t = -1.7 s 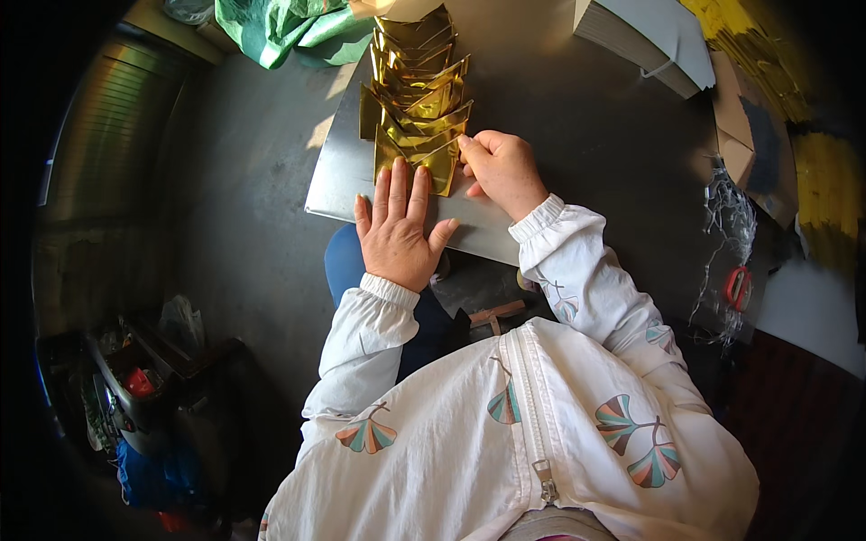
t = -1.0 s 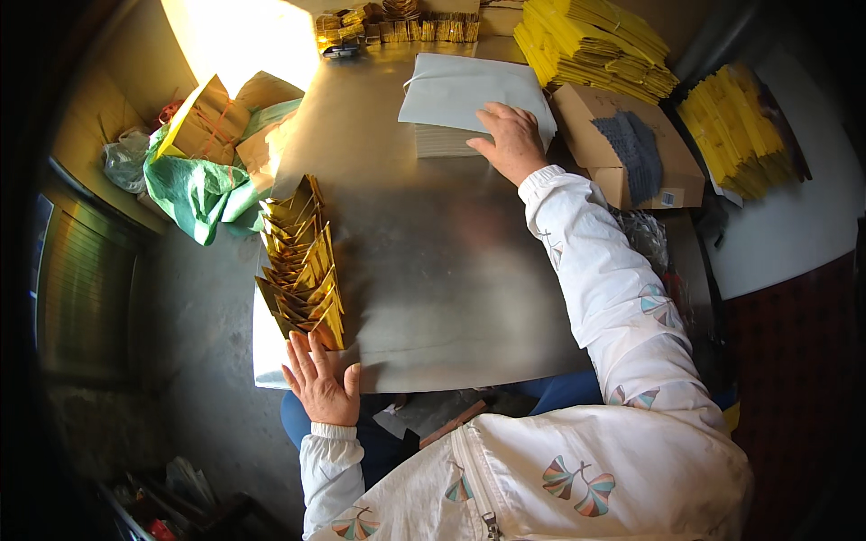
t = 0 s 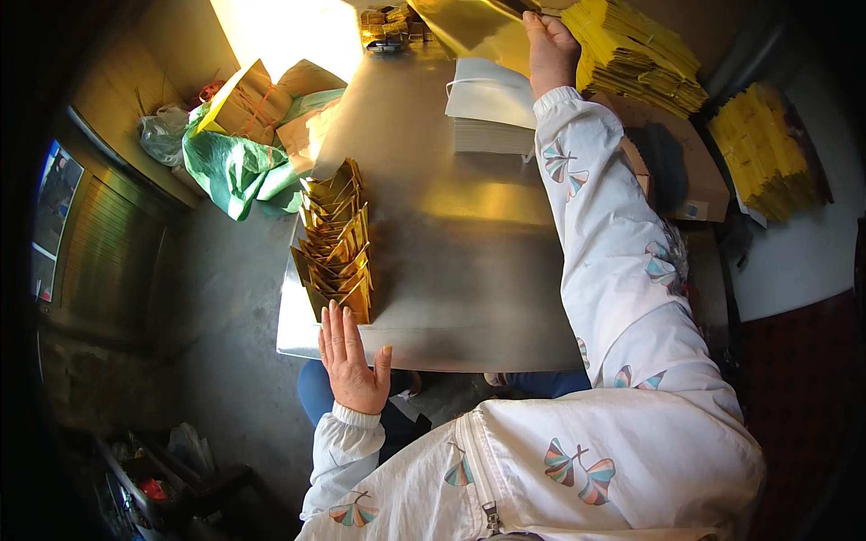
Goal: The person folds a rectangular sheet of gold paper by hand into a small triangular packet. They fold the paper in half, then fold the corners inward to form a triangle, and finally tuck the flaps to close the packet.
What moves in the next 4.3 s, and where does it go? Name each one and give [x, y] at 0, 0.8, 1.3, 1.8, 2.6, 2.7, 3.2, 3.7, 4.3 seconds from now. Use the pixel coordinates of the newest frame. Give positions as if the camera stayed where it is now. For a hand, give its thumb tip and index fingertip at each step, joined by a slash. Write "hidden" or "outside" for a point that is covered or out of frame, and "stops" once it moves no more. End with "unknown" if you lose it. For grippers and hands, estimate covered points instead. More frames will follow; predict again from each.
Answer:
gold foil sheet with white back: [480, 24] [534, 285] [530, 218] [522, 205] [520, 340] [520, 336] [509, 313] [511, 288] [511, 281]
left hand: [386, 342]/[344, 306] [473, 344]/[472, 334] [459, 251]/[459, 246] [467, 229]/[467, 220] [439, 388]/[450, 382] [440, 378]/[444, 373] [430, 319]/[423, 329] [432, 306]/[429, 317] [434, 302]/[431, 315]
right hand: [522, 16]/[522, 19] [530, 323]/[538, 320] [524, 253]/[530, 256] [525, 231]/[525, 231] [577, 372]/[580, 367] [577, 365]/[580, 359] [567, 302]/[572, 315] [576, 291]/[584, 309] [576, 290]/[586, 309]

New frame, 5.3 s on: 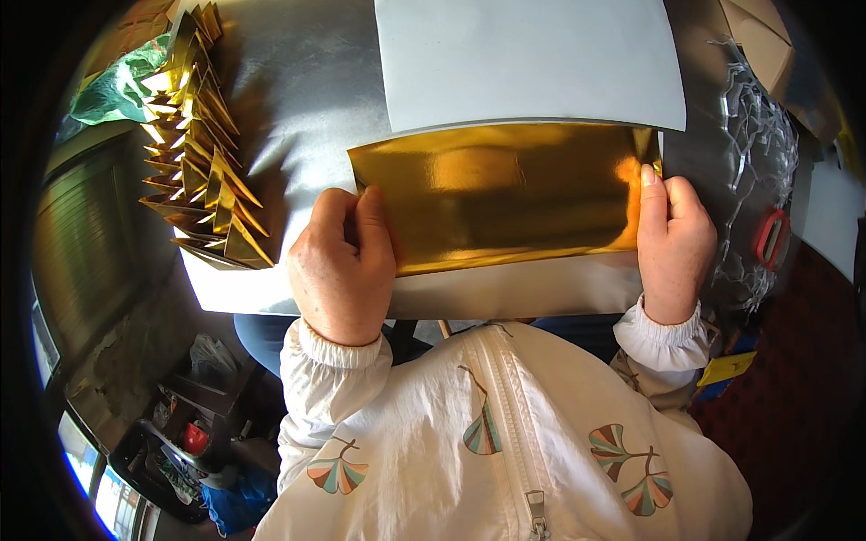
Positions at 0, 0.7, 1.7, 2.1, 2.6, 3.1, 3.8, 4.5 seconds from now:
gold foil sheet with white back: [507, 193] [506, 192] [510, 187] [499, 176] [493, 166] [509, 138] [534, 162] [525, 220]
left hand: [373, 192]/[367, 227] [377, 192]/[365, 222] [378, 183]/[352, 200] [393, 180]/[405, 154] [510, 301]/[484, 215] [549, 245]/[508, 157] [522, 232]/[511, 163] [516, 289]/[510, 218]
right hand: [646, 171]/[656, 207] [648, 169]/[656, 205] [635, 166]/[644, 132] [605, 155]/[530, 124] [603, 143]/[527, 114] [597, 146]/[524, 114] [700, 206]/[718, 182] [627, 267]/[657, 249]

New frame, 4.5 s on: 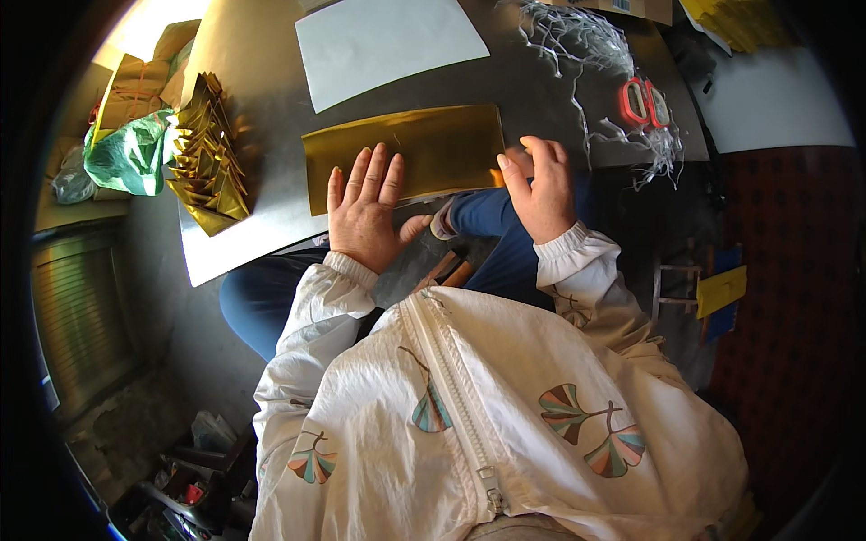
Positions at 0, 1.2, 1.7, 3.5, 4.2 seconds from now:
gold foil sheet with white back: [409, 151] [474, 120] [439, 142] [422, 166] [417, 168]
left hand: [426, 212]/[398, 153] [422, 277]/[429, 160] [368, 184]/[384, 179] [318, 171]/[317, 176] [319, 172]/[312, 171]
right hand: [502, 160]/[521, 140] [410, 211]/[408, 189] [409, 232]/[404, 174] [496, 101]/[496, 107] [494, 103]/[504, 109]

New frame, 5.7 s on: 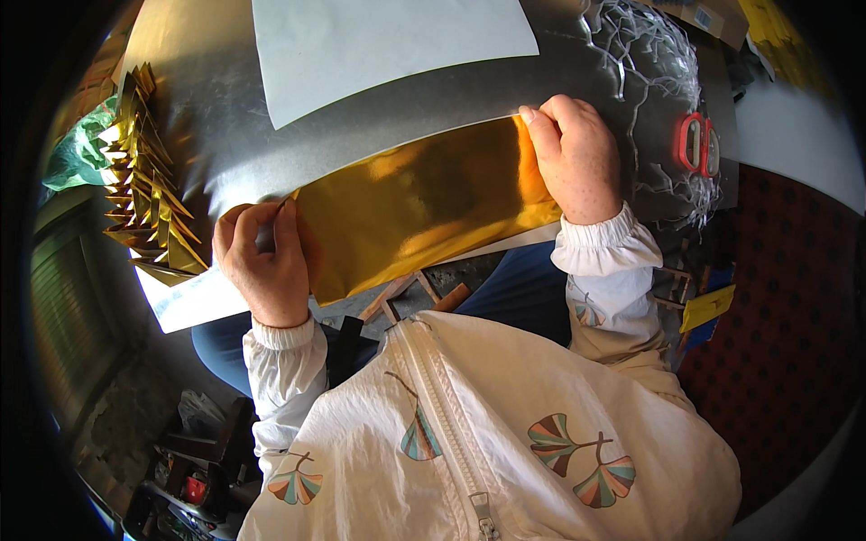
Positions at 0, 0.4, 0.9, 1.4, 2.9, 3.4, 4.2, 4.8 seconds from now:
gold foil sheet with white back: [417, 203] [416, 203] [419, 200] [502, 199] [484, 199] [483, 175] [486, 178] [323, 183]
left hand: [284, 207]/[275, 209] [285, 207]/[276, 209] [296, 191]/[302, 147] [486, 249]/[504, 165] [477, 237]/[494, 153] [470, 222]/[489, 141] [456, 213]/[488, 138] [474, 206]/[496, 141]
right hand: [523, 110]/[543, 123] [521, 109]/[541, 121] [517, 108]/[540, 120] [518, 110]/[536, 118] [515, 103]/[535, 113] [530, 156]/[543, 131] [506, 251]/[557, 181] [430, 183]/[468, 100]

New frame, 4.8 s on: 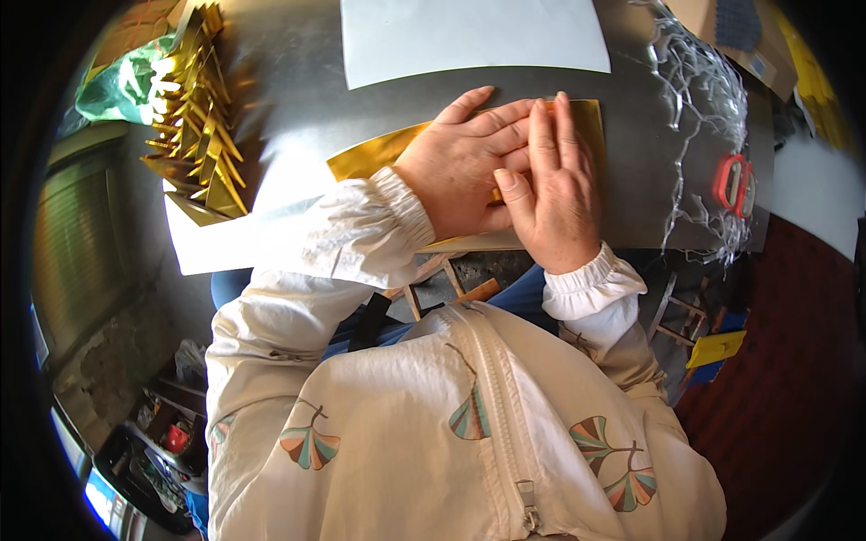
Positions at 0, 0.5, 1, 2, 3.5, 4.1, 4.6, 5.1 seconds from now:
gold foil sheet with white back: [386, 151] [384, 167] [477, 155] [456, 167] [449, 158] [437, 161] [428, 157] [442, 146]
left hand: [527, 202]/[559, 145] [505, 212]/[522, 151] [455, 263]/[484, 191] [355, 252]/[381, 226] [360, 178]/[352, 140] [353, 176]/[344, 130] [355, 200]/[357, 161] [427, 228]/[415, 169]
right hand: [490, 172]/[540, 101] [487, 183]/[526, 104] [486, 183]/[526, 107] [481, 168]/[523, 97] [460, 169]/[474, 176] [451, 151]/[470, 161] [457, 143]/[474, 153] [460, 134]/[476, 143]

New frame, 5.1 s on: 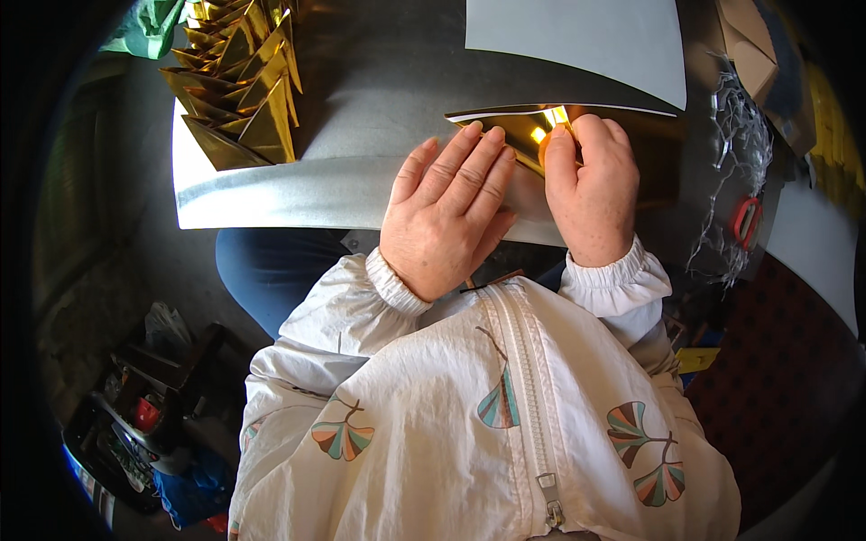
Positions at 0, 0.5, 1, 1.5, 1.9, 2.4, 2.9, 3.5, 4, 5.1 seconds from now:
gold foil sheet with white back: [539, 135] [577, 139] [684, 174] [741, 286] [718, 393] [713, 405] [710, 397] [707, 387] [693, 380] [658, 296]
left hand: [499, 213]/[508, 152] [478, 165]/[424, 65] [629, 145]/[635, 108] [741, 314]/[704, 277] [753, 404]/[708, 375] [754, 417]/[699, 386] [754, 408]/[691, 384] [753, 393]/[674, 374] [758, 368]/[698, 346] [694, 259]/[666, 207]
right hand: [561, 129]/[569, 141] [603, 133]/[612, 164] [751, 175]/[733, 145] [788, 271]/[783, 242] [825, 348]/[789, 351] [819, 359]/[780, 366] [808, 345]/[777, 356] [809, 344]/[773, 338] [795, 330]/[774, 319] [790, 241]/[781, 238]

